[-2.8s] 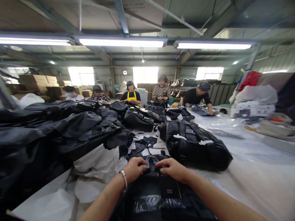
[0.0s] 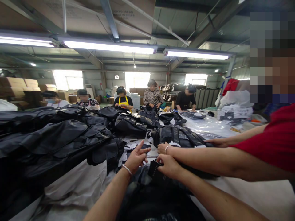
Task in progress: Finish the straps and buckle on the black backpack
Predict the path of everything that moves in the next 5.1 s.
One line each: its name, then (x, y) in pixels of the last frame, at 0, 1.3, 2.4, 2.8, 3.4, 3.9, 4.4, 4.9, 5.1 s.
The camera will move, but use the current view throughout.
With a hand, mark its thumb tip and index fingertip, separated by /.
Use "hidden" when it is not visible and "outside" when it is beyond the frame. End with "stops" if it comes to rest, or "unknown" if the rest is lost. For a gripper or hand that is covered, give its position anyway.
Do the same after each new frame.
black backpack: (158, 200) (154, 200) outside outside outside outside outside outside outside
black hang tag with white label: (158, 174) (141, 138) hidden hidden hidden hidden hidden hidden hidden
left hand: (148, 156)/(144, 141) (138, 139)/(135, 138) unknown
right hand: (161, 169)/(158, 165) (158, 168)/(154, 165) (201, 207)/(197, 198) (218, 218)/outside (192, 173)/(175, 168) outside/(193, 217) outside outside outside

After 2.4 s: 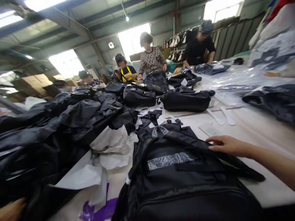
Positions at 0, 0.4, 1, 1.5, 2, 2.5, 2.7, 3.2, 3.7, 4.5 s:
black backpack: (177, 179) (180, 174) (200, 186) (192, 170) (200, 167) (193, 164) (196, 166) (201, 167) (193, 165) (201, 175)
right hand: (209, 146)/(205, 141) (224, 150)/(222, 153) (201, 117)/(182, 118) (212, 166)/(200, 151) (240, 152)/(235, 157) (272, 186)/(258, 183) (237, 163)/(223, 157) (215, 148)/(210, 147) (210, 146)/(205, 146) (224, 139)/(219, 142)

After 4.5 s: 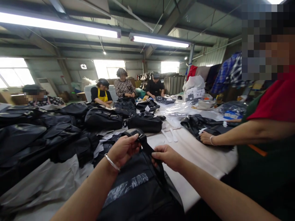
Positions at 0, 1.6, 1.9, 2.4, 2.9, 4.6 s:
black backpack: (136, 190) (131, 185) (128, 191) (132, 192) (135, 183) (130, 187)
left hand: (139, 136)/(139, 137) (129, 132)/(130, 134) (124, 124)/(125, 126) (126, 124)/(127, 126) (131, 126)/(133, 129) (150, 183)/(157, 184)
right hand: (152, 155)/(153, 158) (138, 143)/(137, 145) (145, 152)/(148, 156) (153, 167)/(157, 169) (145, 151)/(138, 152) (140, 179)/(133, 172)

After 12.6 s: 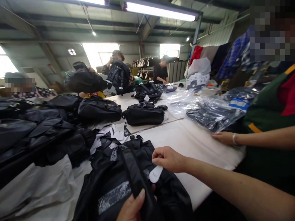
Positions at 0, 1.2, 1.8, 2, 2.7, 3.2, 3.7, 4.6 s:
black backpack: (127, 187) outside outside outside outside outside outside outside
white serrated strap band: (156, 174) hidden (152, 194) (133, 204) (155, 196) (136, 201) (134, 208) (137, 213)
left hand: (148, 190)/(150, 187) (157, 201)/(153, 188) (143, 204)/(150, 200) (141, 206)/(148, 198) (145, 207)/(148, 197) (148, 207)/(151, 198) (150, 205)/(153, 202) (148, 205)/(153, 203)
right hand: (154, 162)/(153, 163) (146, 196)/(146, 180) (147, 192)/(153, 190) (147, 194)/(153, 192) (148, 194)/(152, 192) (147, 202)/(138, 195) (137, 207)/(130, 205) (141, 212)/(130, 210)

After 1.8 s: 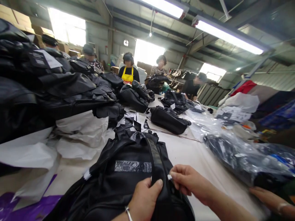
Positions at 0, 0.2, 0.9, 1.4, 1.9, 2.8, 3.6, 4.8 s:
black backpack: (128, 183) (128, 183) (130, 182) (130, 181) (130, 182) (131, 183) (131, 182) (137, 180)
white serrated strap band: (170, 177) (149, 176) (174, 180) (155, 174) (152, 178) (155, 182) (155, 182) (158, 179)
left hand: (165, 179)/(165, 181) (164, 178)/(165, 179) (165, 181)/(164, 179) (166, 184)/(165, 181) (166, 184)/(166, 185) (168, 181)/(167, 185) (164, 187)/(169, 192) (171, 188)/(170, 188)
right hand: (168, 173)/(169, 176) (165, 175)/(168, 178) (171, 174)/(171, 176) (164, 180)/(158, 172) (158, 178)/(151, 174) (160, 183)/(150, 177) (156, 183)/(153, 182) (165, 179)/(174, 187)

